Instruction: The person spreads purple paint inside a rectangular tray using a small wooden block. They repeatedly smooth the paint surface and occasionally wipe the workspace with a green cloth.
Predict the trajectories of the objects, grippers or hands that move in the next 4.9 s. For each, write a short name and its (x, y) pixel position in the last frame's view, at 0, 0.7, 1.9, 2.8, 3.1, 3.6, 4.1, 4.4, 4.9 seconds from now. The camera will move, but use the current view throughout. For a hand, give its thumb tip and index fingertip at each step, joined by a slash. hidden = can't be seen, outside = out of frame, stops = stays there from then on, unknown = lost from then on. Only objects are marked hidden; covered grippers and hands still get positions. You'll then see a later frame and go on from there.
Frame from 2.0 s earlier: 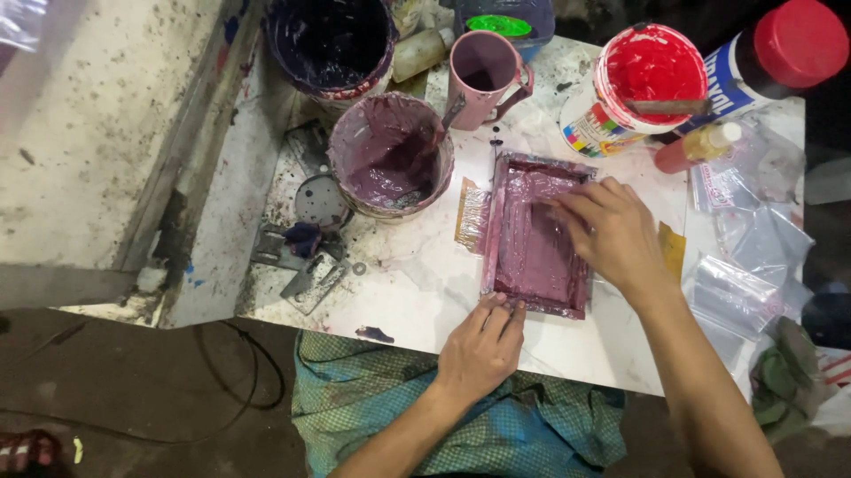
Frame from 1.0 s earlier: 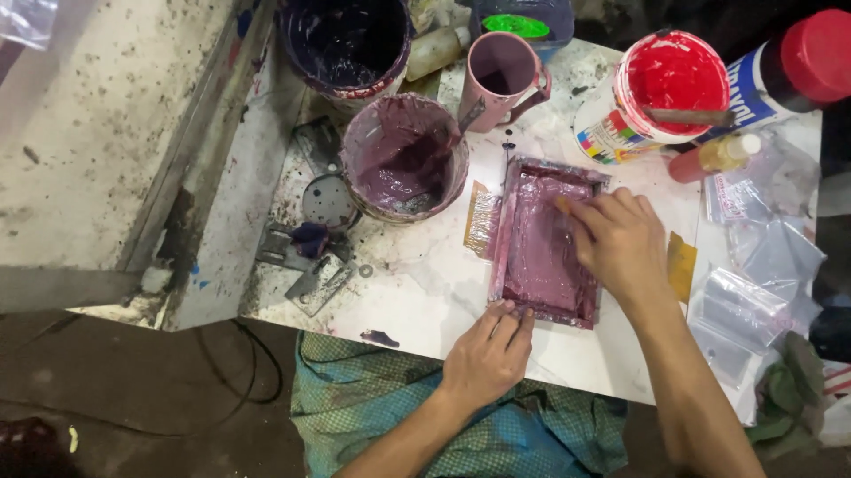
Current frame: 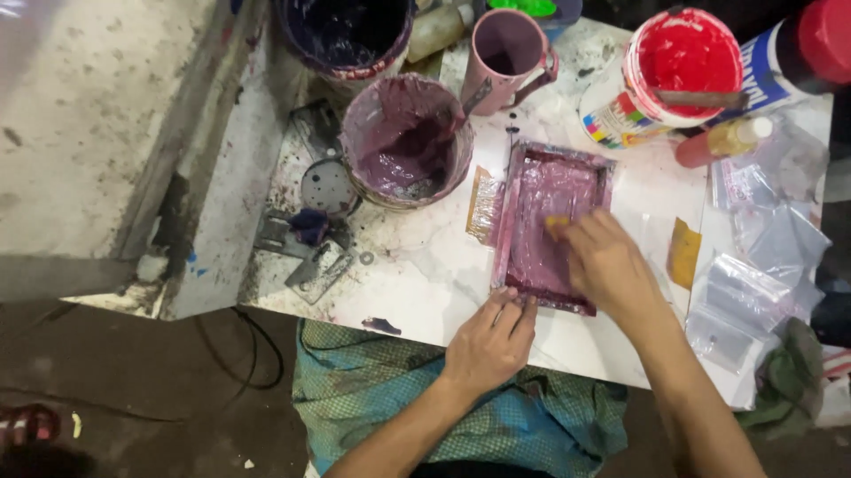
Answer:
rectangular screen-printing tray with purple paint: (552, 228) (552, 228) (552, 228) (552, 228) (552, 228) (546, 230) (564, 233) (632, 257) (627, 271)
small orange-brown squeegee block: (555, 227) (584, 170) (584, 180) (581, 164) stops
left hand: (527, 313)/(534, 301) (534, 317)/(537, 305) (533, 314)/(537, 301) (534, 317)/(537, 303) (531, 318)/(536, 301) (451, 232)/(478, 190) (472, 228)/(482, 198) (452, 230)/(477, 195) (430, 241)/(469, 192)
right hand: (572, 240)/(557, 233) (605, 178)/(594, 162) (601, 193)/(600, 177) (601, 163)/(597, 153) (626, 206)/(634, 182) (590, 282)/(600, 266) (600, 280)/(605, 268) (664, 313)/(666, 299) (665, 326)/(673, 314)

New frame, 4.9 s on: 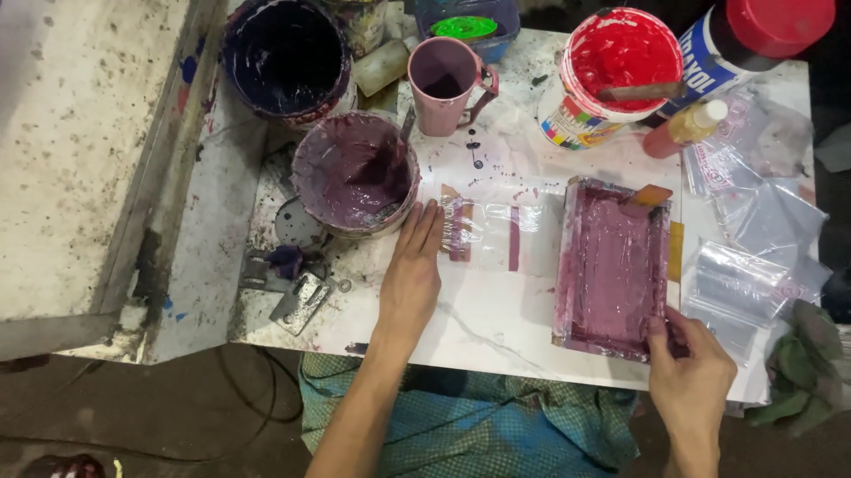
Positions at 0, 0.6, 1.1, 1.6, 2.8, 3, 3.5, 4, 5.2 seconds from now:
rectangular screen-printing tray with purple paint: (613, 270) (589, 255) (565, 245) (564, 246) (574, 244) stops
small orange-brown squeegee block: (648, 199) (648, 199) (648, 199) (648, 199) (578, 199) (577, 199) (585, 261) (593, 272) (578, 267)
left hand: (410, 261)/(440, 211) (414, 258)/(436, 213) (421, 252)/(440, 217) (432, 249)/(443, 221) (551, 323)/(541, 314) stops
right hand: (656, 322)/(665, 308) (627, 308)/(637, 292) (609, 294)/(619, 279) (607, 291)/(619, 281) (588, 211)/(587, 203) (588, 210)/(574, 195) (605, 276)/(580, 258) (618, 292)/(598, 267) (613, 292)/(581, 265)

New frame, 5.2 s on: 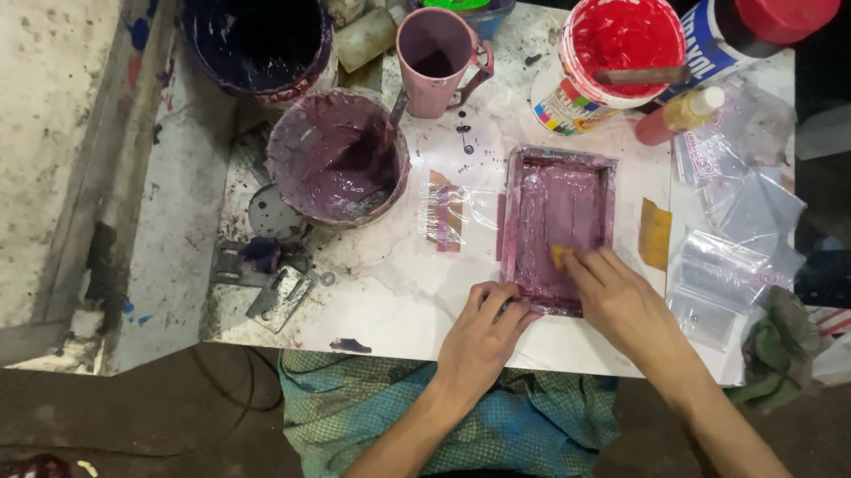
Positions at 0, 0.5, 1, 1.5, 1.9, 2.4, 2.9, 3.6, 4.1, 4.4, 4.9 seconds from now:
small orange-brown squeegee block: (561, 256) (558, 229) (578, 214) (577, 196) (581, 200) (561, 265) (563, 282) (569, 268) (585, 166) (646, 172) (646, 172)
left hand: (538, 314)/(525, 308) (536, 315)/(523, 309) (537, 315)/(524, 309) (538, 317)/(524, 310) (537, 316)/(525, 310) (536, 314)/(523, 310) (538, 314)/(523, 312) (535, 315)/(523, 309) (537, 316)/(527, 310) (538, 326)/(531, 293) (404, 239)/(418, 207)
right hand: (595, 281)/(565, 254) (589, 257)/(563, 229) (598, 227)/(582, 210) (586, 209)/(578, 193) (600, 216)/(580, 194) (582, 281)/(562, 257) (586, 303)/(566, 290) (582, 278)/(566, 262) (603, 166)/(602, 132) (624, 250)/(633, 221) (593, 301)/(604, 288)

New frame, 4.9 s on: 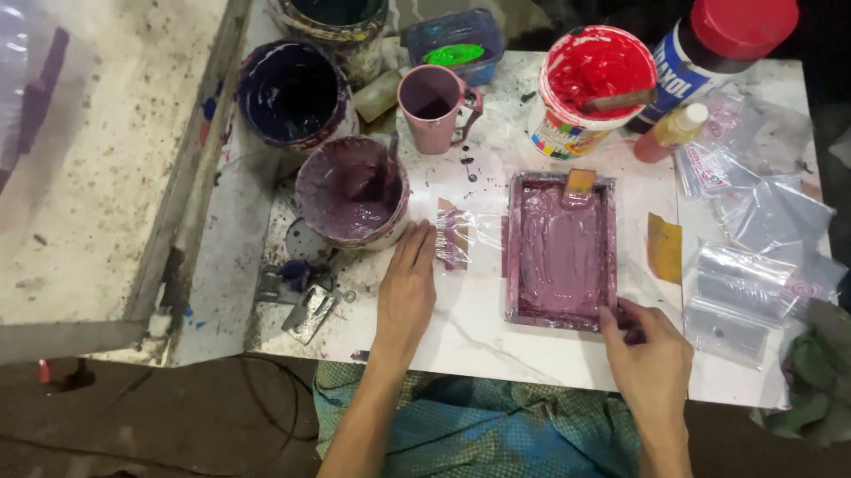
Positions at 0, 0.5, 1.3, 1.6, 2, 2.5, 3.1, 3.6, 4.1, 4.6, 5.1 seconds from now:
rectangular screen-printing tray with purple paint: (561, 251) (609, 256) (621, 262) (608, 257) (665, 257) (639, 262) (619, 257) (616, 256) (624, 253) stops
small orange-brown squeegee block: (580, 185) (580, 185) (580, 185) (580, 185) (580, 185) (580, 185) (580, 185) (580, 185) (580, 185) (640, 213) (621, 213)
left hand: (421, 259)/(433, 230) (421, 262)/(437, 231) (422, 262)/(433, 230) (413, 269)/(433, 232) (413, 267)/(432, 232) (417, 266)/(434, 232) (419, 265)/(434, 234) (418, 265)/(434, 233) (545, 330)/(559, 308) (587, 356)/(598, 328) (595, 360)/(601, 328)
right hand: (604, 314)/(617, 302) (647, 322)/(649, 313) (668, 324)/(672, 314) (661, 316)/(666, 307) (714, 327)/(715, 322) (685, 328)/(692, 321) (668, 319)/(675, 309) (665, 317)/(677, 304) (663, 212)/(668, 175) (644, 226)/(639, 212) (631, 227)/(626, 214)

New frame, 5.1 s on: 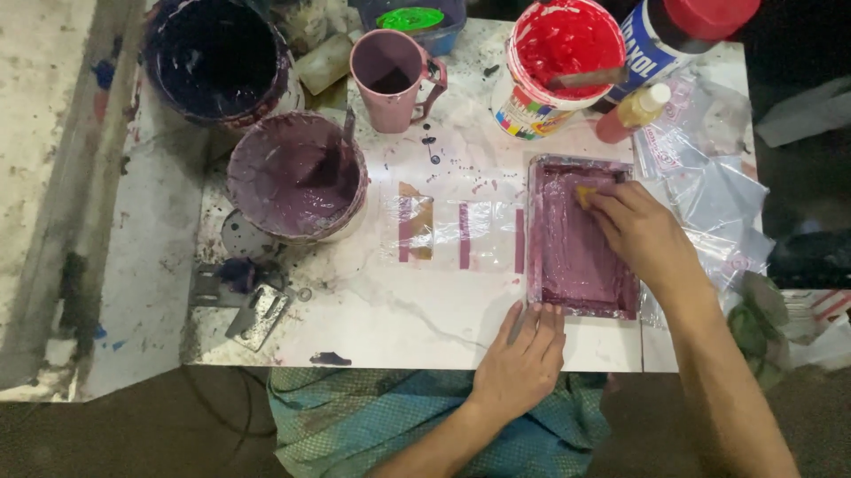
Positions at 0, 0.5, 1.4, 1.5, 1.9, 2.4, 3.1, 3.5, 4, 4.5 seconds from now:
small orange-brown squeegee block: (584, 197) (584, 229) (590, 187) (591, 210) (599, 227) (591, 284) (591, 261) (575, 259) (596, 212) (590, 202)
right hand: (591, 210)/(587, 197) (608, 246)/(604, 231) (605, 205)/(595, 190) (610, 232)/(600, 218) (610, 240)/(595, 223) (608, 298)/(594, 285) (606, 278)/(592, 260) (593, 276)/(579, 264) (603, 221)/(598, 209) (598, 209)/(586, 197)

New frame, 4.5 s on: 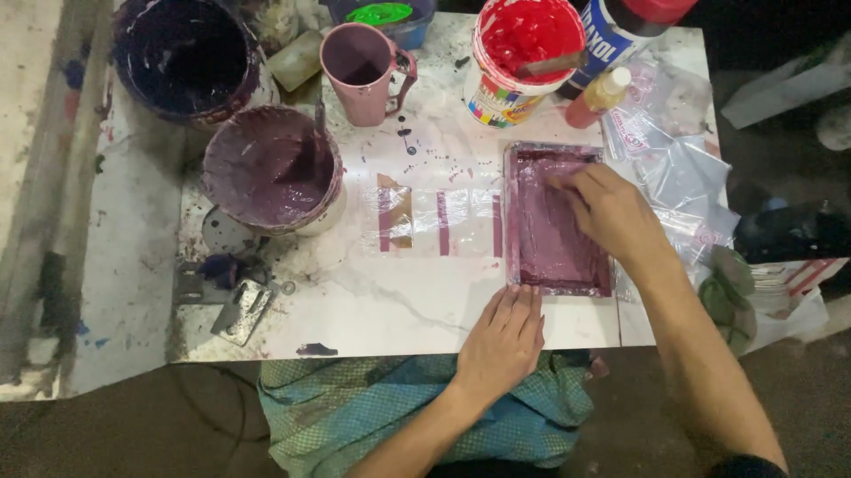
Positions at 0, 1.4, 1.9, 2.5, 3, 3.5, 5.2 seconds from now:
small orange-brown squeegee block: (556, 182) (574, 183) (593, 173) (575, 154) stops
clear plastic strip with purple stripes: (443, 222) (443, 222) (443, 222) (443, 222) (443, 222) (437, 227) (26, 131)
left hand: (540, 323)/(539, 293) (542, 322)/(541, 292) (544, 322)/(541, 292) (544, 323)/(541, 293) (500, 312)/(493, 275) (363, 244)/(365, 225) unknown
right hand: (567, 191)/(555, 180) (591, 195)/(597, 188) (596, 179)/(597, 173) (588, 156)/(573, 135) (606, 261)/(621, 241) (599, 273)/(606, 263) unknown

